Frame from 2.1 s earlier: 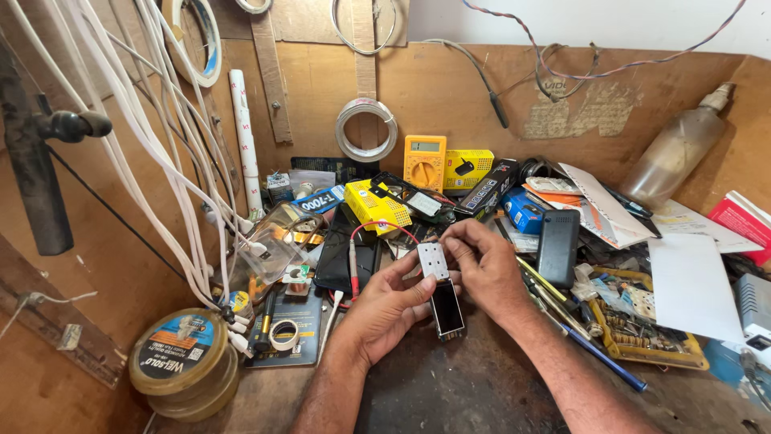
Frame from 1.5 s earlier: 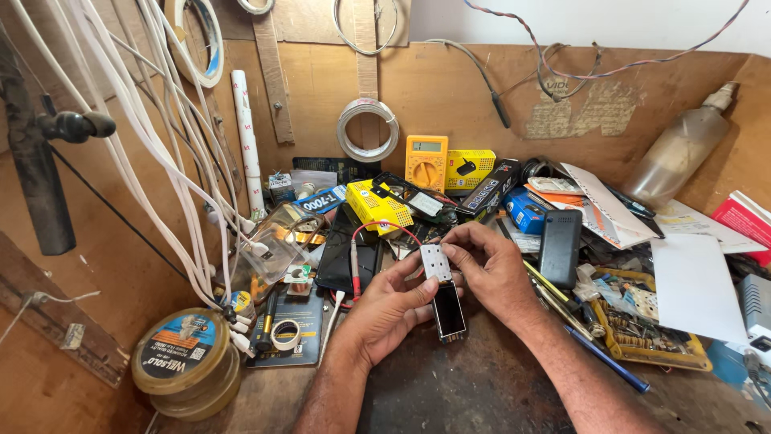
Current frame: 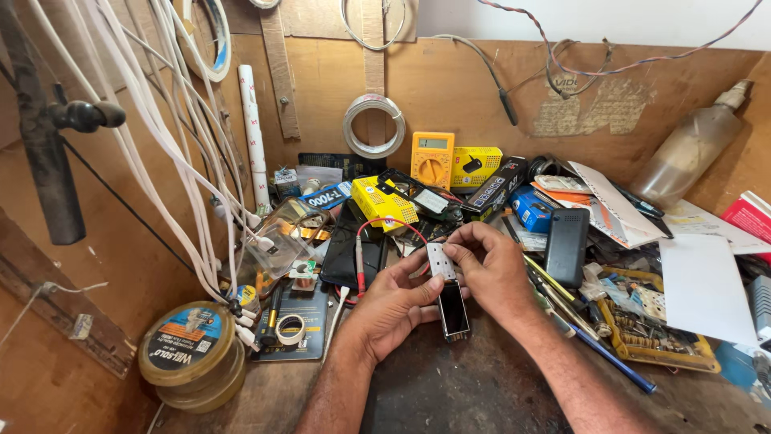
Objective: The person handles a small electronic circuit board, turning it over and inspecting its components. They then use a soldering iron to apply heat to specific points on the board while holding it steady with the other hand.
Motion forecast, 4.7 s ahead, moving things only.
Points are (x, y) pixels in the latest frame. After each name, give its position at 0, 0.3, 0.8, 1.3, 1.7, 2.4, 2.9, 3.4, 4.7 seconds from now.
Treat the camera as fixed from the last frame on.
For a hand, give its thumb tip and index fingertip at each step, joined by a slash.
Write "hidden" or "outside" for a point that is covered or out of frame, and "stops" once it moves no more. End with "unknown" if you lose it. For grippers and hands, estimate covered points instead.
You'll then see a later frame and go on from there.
blue phone circuit board with screen and white keypad film: (448, 291) (446, 290) (445, 289) (444, 287) (442, 284) (442, 285) (431, 271) (432, 278) (421, 264)
left hand: (440, 279)/(446, 250) (437, 279)/(442, 248) (435, 278)/(440, 253) (435, 275)/(440, 251) (431, 273)/(438, 251) (431, 272)/(435, 250) (417, 259)/(422, 239) (406, 252)/(424, 245) (363, 236)/(417, 244)
right hand: (449, 249)/(451, 249) (452, 245)/(455, 246) (445, 260)/(451, 253) (453, 257)/(447, 251) (451, 252)/(446, 250) (455, 257)/(450, 253) (452, 273)/(444, 260) (446, 284)/(439, 271) (455, 273)/(449, 262)

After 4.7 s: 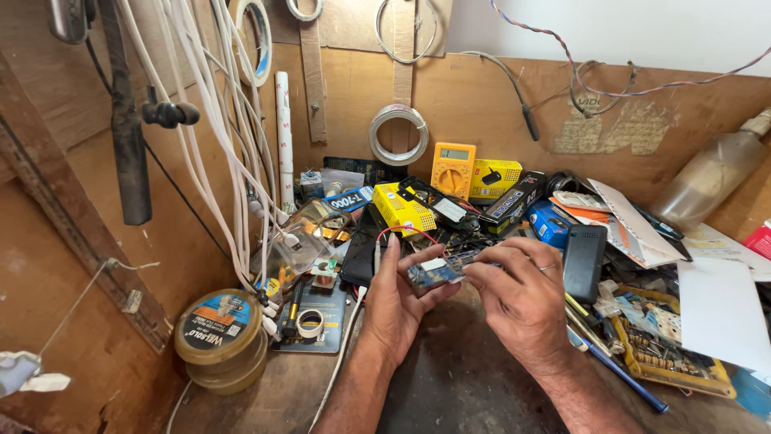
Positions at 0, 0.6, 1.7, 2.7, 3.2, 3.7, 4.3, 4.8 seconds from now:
blue phone circuit board with screen and white keypad film: (443, 269) (446, 271) (450, 270) (469, 300) (453, 272) (449, 273) (449, 273) (447, 282)
left hand: (389, 238)/(439, 250) (420, 257)/(432, 248) (442, 270)/(438, 250) (461, 289)/(458, 269) (446, 276)/(444, 266) (442, 275)/(436, 268) (438, 275)/(435, 262) (442, 275)/(446, 260)
right hand: (476, 279)/(472, 268) (470, 287)/(462, 275) (459, 274)/(459, 276) (470, 294)/(470, 253) (489, 248)/(476, 264) (470, 268)/(460, 272) stops

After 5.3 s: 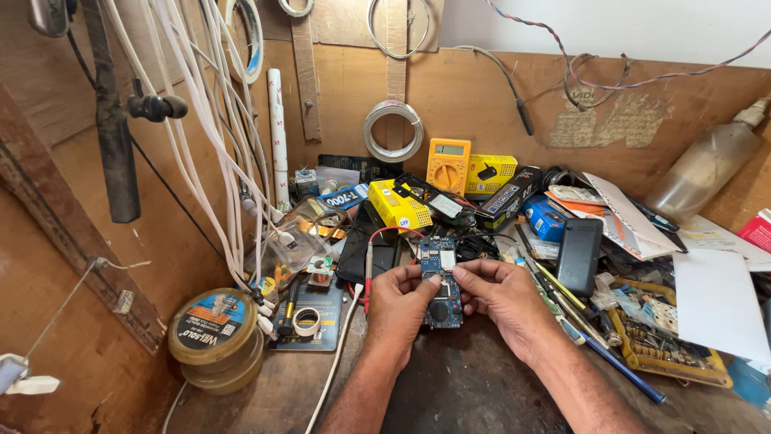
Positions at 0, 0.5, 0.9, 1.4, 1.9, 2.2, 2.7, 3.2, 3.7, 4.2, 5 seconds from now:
blue phone circuit board with screen and white keypad film: (440, 282) (441, 284) (440, 282) (427, 276) (435, 275) (436, 276) (438, 275) (440, 276) (441, 278) (425, 269) (449, 261)
left hand: (437, 277)/(432, 270) (438, 281)/(430, 263) (437, 280)/(432, 267) (425, 273)/(421, 259) (432, 274)/(428, 262) (435, 276)/(429, 262) (436, 275)/(434, 264) (437, 274)/(436, 265) (437, 273)/(436, 266) (418, 265)/(417, 260) (433, 272)/(422, 232)
right hand: (459, 272)/(451, 275) (460, 273)/(453, 276) (462, 269)/(454, 275) (512, 237)/(506, 242) (449, 279)/(446, 276) (454, 276)/(449, 278) (455, 275)/(452, 277) (458, 276)/(454, 278) (457, 276)/(452, 277) (475, 253)/(468, 266) (482, 274)/(481, 259)

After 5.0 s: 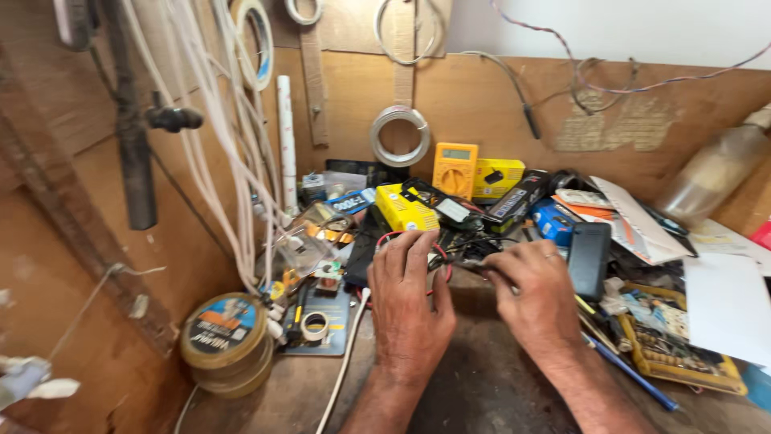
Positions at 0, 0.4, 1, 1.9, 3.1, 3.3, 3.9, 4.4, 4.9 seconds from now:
blue phone circuit board with screen and white keypad film: (458, 265) (470, 273) (473, 278) (450, 300) (454, 281) (450, 284) (438, 277) (437, 273) (444, 281)
left hand: (442, 276)/(430, 236) (455, 291)/(465, 266) (459, 285)/(464, 268) (443, 285)/(450, 282) (433, 259)/(457, 239) (432, 261)/(458, 241) (422, 258)/(444, 239) (417, 258)/(429, 232) (429, 268)/(432, 236)
right hand: (490, 278)/(489, 263) (490, 286)/(481, 271) (490, 285)/(482, 269) (491, 293)/(473, 280) (477, 277)/(529, 210) (475, 278)/(530, 216) (476, 279)/(538, 214) (445, 305)/(453, 284) (458, 294)/(457, 286)

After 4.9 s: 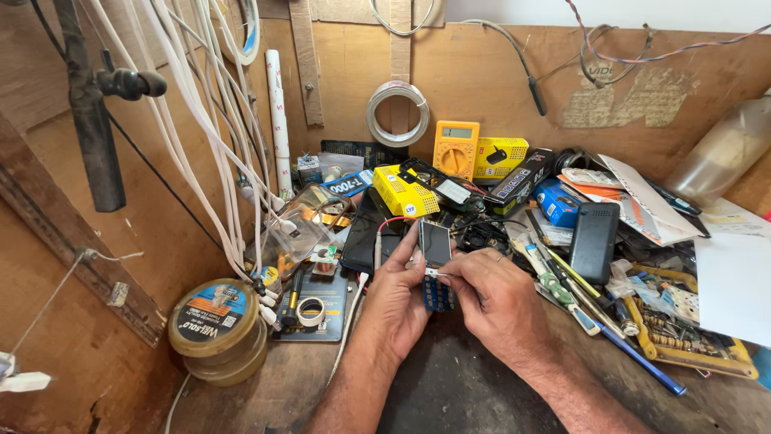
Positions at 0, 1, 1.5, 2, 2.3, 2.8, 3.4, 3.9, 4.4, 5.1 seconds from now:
blue phone circuit board with screen and white keypad film: (436, 265) (435, 268) (436, 267) (437, 266) (434, 265) (449, 275) (451, 280) (453, 282) stops
left hand: (421, 252)/(424, 219) (423, 255)/(424, 221) (425, 256)/(426, 222) (427, 262)/(426, 223) (422, 253)/(422, 219) (435, 261)/(439, 229) (434, 265)/(449, 235) (436, 265)/(451, 240) (437, 260)/(452, 237) (457, 271)/(452, 238)
right hand: (450, 279)/(450, 271) (454, 276)/(455, 262) (457, 274)/(455, 263) (460, 272)/(453, 264) (455, 277)/(451, 265) (457, 266)/(459, 263) (459, 269)/(462, 264) (460, 265)/(466, 261) (458, 264)/(465, 261) (459, 262)/(477, 240)

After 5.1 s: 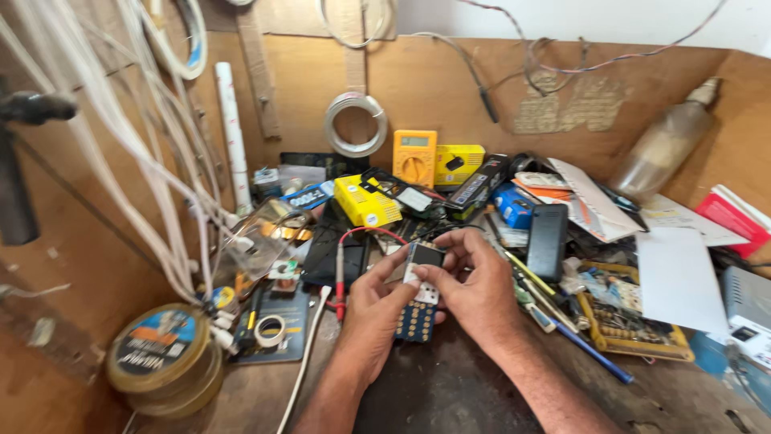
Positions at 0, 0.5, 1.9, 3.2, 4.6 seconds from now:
blue phone circuit board with screen and white keypad film: (420, 292) (414, 282) (417, 287) (404, 266) (415, 274)
left hand: (417, 281)/(413, 247) (411, 266)/(405, 235) (408, 275)/(413, 262) (392, 261)/(386, 250) (406, 266)/(402, 253)
right hand: (419, 271)/(436, 248) (419, 269)/(429, 250) (455, 242)/(445, 241) (474, 280)/(473, 269) (567, 272)/(541, 260)

